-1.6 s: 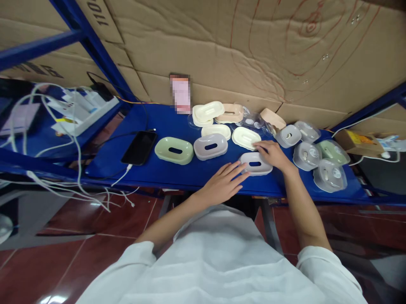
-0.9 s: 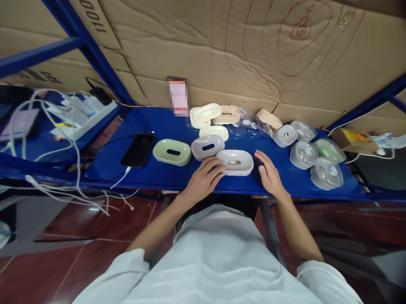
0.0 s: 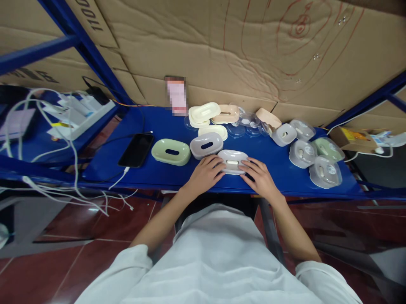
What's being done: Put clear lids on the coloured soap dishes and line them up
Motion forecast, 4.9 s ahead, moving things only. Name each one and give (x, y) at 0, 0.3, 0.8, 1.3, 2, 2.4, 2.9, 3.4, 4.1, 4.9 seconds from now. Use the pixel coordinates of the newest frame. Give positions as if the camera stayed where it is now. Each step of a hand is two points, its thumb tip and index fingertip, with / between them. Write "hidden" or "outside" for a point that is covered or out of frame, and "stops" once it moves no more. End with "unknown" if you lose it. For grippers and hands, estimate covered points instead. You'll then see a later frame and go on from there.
lilac soap dish: (233, 161) (233, 162) (239, 165) (250, 159) (248, 158) (241, 167) (235, 174) (234, 173) (252, 153) (165, 129)
clear plastic lid: hidden hidden hidden hidden (262, 124) (260, 152) (250, 159) (233, 169) (252, 150) (164, 126)
lilac soap dish: (207, 145) (207, 145) (207, 145) (209, 155) (205, 154) (205, 154) (205, 154) (205, 154) (200, 152) (207, 156)
left hand: (224, 172)/(227, 168) (223, 173)/(226, 169) (217, 173)/(221, 165) (207, 167)/(212, 161) (228, 178)/(237, 168) (231, 178)/(237, 174) (223, 182)/(229, 173) (223, 181)/(226, 169) (213, 171)/(214, 158) (214, 175)/(219, 165)
right hand: (242, 176)/(238, 168) (243, 177)/(237, 169) (247, 182)/(242, 173) (258, 173)/(256, 166) (260, 130)/(264, 124) (266, 165)/(264, 158) (256, 168)/(257, 156) (236, 188)/(238, 171) (253, 167)/(261, 149) (171, 138)/(166, 122)

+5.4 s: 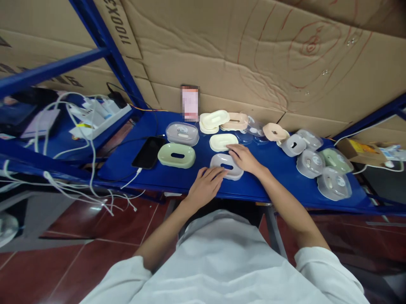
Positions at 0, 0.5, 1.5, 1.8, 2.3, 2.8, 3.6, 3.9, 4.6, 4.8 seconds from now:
lilac soap dish: (226, 166) (226, 161) (231, 162) (230, 165) (232, 167) (231, 168) (233, 169) (245, 158) (219, 145) (219, 145)
cream soap dish base: (223, 142) (243, 159) (230, 172) hidden hidden hidden hidden hidden hidden hidden
clear plastic lid: hidden (246, 136) (246, 136) (246, 136) (254, 154) (232, 164) (233, 166) (246, 155) (219, 142) (219, 142)
green soap dish: (176, 155) (176, 155) (176, 155) (176, 155) (176, 155) (176, 155) (176, 155) (176, 152) (228, 171) (228, 170)
left hand: (221, 179)/(228, 173) (223, 172)/(225, 168) (222, 174)/(226, 170) (221, 173)/(223, 170) (223, 176)/(226, 172) (222, 177)/(225, 162) (223, 176)/(224, 168) (199, 167)/(199, 160) (215, 180)/(223, 174) (218, 180)/(222, 174)
right hand: (229, 151)/(223, 146) (250, 168)/(247, 152) (238, 175)/(236, 170) (243, 148)/(242, 139) (258, 165)/(258, 156) (240, 178)/(236, 165) (240, 182)/(235, 169) (251, 171)/(247, 158) (259, 138)/(256, 127) (266, 135)/(273, 124)

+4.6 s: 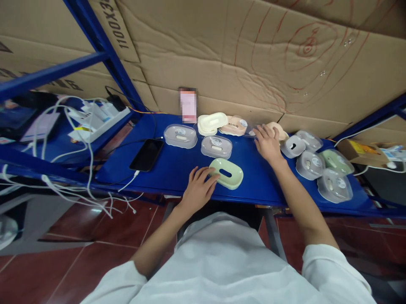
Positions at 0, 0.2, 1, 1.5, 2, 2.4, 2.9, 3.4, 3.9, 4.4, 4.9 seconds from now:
green soap dish: (226, 173) (226, 172) (211, 167) (202, 164) (197, 165) stops
peach soap dish: (277, 130) (272, 130) (244, 165) (243, 166) (243, 166) (243, 166) (243, 166) (246, 164) (234, 180) stops
cream soap dish base: (214, 121) (214, 121) (214, 121) (214, 121) (216, 127) (219, 135) (230, 179) (229, 185) (233, 192) hidden hidden
left hand: (213, 182)/(221, 177) (216, 183)/(220, 177) (207, 180)/(209, 177) (197, 176)/(201, 170) (204, 178)/(208, 170) (205, 178)/(211, 171) (207, 186)/(213, 180) (219, 196)/(219, 194) (222, 193)/(226, 186) (220, 193)/(223, 189) (220, 193)/(223, 189)
right hand: (257, 140)/(254, 129) (265, 137)/(271, 125) (254, 180)/(252, 168) (246, 143)/(239, 136) (226, 130)/(222, 131) (230, 140)/(227, 136) (241, 196)/(234, 190) (256, 175)/(252, 168) (244, 196)/(238, 186) (248, 176)/(239, 169) (243, 142)/(235, 122)

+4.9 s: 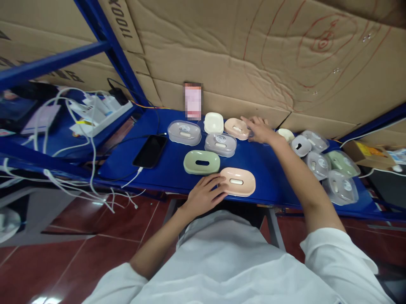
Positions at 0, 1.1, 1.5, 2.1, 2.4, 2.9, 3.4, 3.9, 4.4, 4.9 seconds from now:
green soap dish: (202, 162) (202, 162) (202, 162) (202, 162) (202, 162) (199, 163) (214, 178) (240, 187) (233, 187) (247, 172)
peach soap dish: (237, 182) (232, 182) (232, 182) (232, 183) (233, 184) (242, 178) (210, 158) stops
clear plastic lid: (248, 127) (234, 179) (233, 179) (234, 180) (235, 180) (243, 175) (210, 155) stops
cream soap dish base: (214, 123) (214, 123) (214, 123) (214, 123) (214, 123) (214, 123) (214, 123) (209, 119) (244, 167) (251, 183)
left hand: (225, 192)/(228, 188) (224, 193)/(226, 180) (223, 193)/(225, 178) (223, 193)/(226, 178) (223, 193)/(225, 177) (195, 176)/(198, 170) (209, 192)/(215, 190) (234, 199)/(238, 196) (225, 200)/(229, 197) (244, 184)/(248, 178)
right hand: (248, 141)/(241, 120) (229, 199)/(229, 172) (229, 197)/(227, 172) (229, 196)/(229, 177) (233, 198)/(227, 182) (244, 192)/(240, 177) (232, 140)/(223, 132) (206, 128)/(209, 123) (256, 182)/(253, 178) (255, 190)/(253, 176)

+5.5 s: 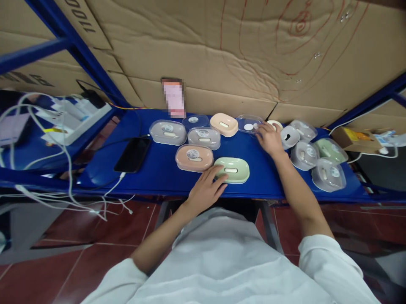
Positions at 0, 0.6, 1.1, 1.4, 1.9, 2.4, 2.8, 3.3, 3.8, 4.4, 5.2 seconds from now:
green soap dish: (232, 171) (233, 178) (232, 178) (234, 178) (211, 185) (181, 184) (178, 181) (173, 169) stops
clear plastic lid: (250, 125) (253, 157) (234, 172) (234, 174) (211, 182) (181, 181) (177, 178) (174, 165) stops
peach soap dish: (224, 125) (224, 125) (224, 125) (224, 125) (224, 125) (224, 125) (224, 125) (228, 128) (236, 152) (241, 154) (233, 175)
cream soap dish base: hidden hidden hidden hidden hidden hidden hidden hidden (238, 160) (225, 172) (232, 189)
clear plastic lid: (195, 121) (195, 121) (195, 121) (195, 121) (195, 121) (197, 120) (215, 111) (242, 126) (248, 137) (251, 147) (258, 148)
left hand: (224, 185)/(229, 178) (226, 190)/(228, 179) (228, 190)/(227, 165) (226, 190)/(229, 171) (205, 199)/(204, 181) (175, 198)/(172, 181) (172, 195)/(167, 177) (167, 183)/(167, 171) (206, 198)/(217, 192) (222, 184)/(225, 183) (222, 187)/(229, 178)
right hand: (258, 135)/(255, 132) (254, 172)/(256, 157) (244, 186)/(241, 172) (237, 193)/(234, 181) (236, 153)/(227, 144) (206, 130)/(195, 116) (216, 121)/(218, 109) (231, 140)/(231, 135) (244, 161)/(243, 162) (254, 160)/(248, 160) (234, 194)/(227, 180)

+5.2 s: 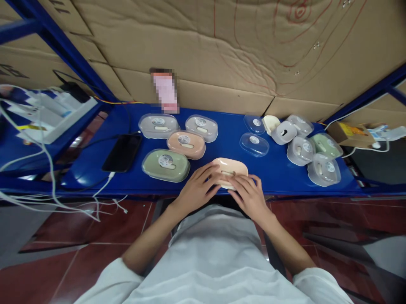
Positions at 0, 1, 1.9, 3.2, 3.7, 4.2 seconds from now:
green soap dish: (166, 165) (166, 165) (170, 164) (203, 149) stops
clear plastic lid: (166, 162) (166, 162) (170, 161) (202, 145) stops
peach soap dish: (229, 172) (221, 174) (233, 123) stops
clear plastic lid: (254, 144) (222, 169) (233, 119) stops
clear plastic lid: (255, 124) (255, 124) (258, 125) (221, 173) (216, 175) (211, 174)
cream soap dish base: (271, 124) (271, 124) (271, 124) (270, 124) (256, 165) (224, 179)
left hand: (217, 185)/(225, 175) (219, 186)/(217, 163) (174, 186)/(176, 179) (214, 185)/(214, 178) (209, 189)/(211, 178) (205, 187)/(205, 180)
right hand: (230, 191)/(223, 178) (230, 188)/(225, 174) (249, 131)/(252, 121) (269, 136)/(266, 128) (266, 182)/(259, 173) (241, 185)/(235, 171)

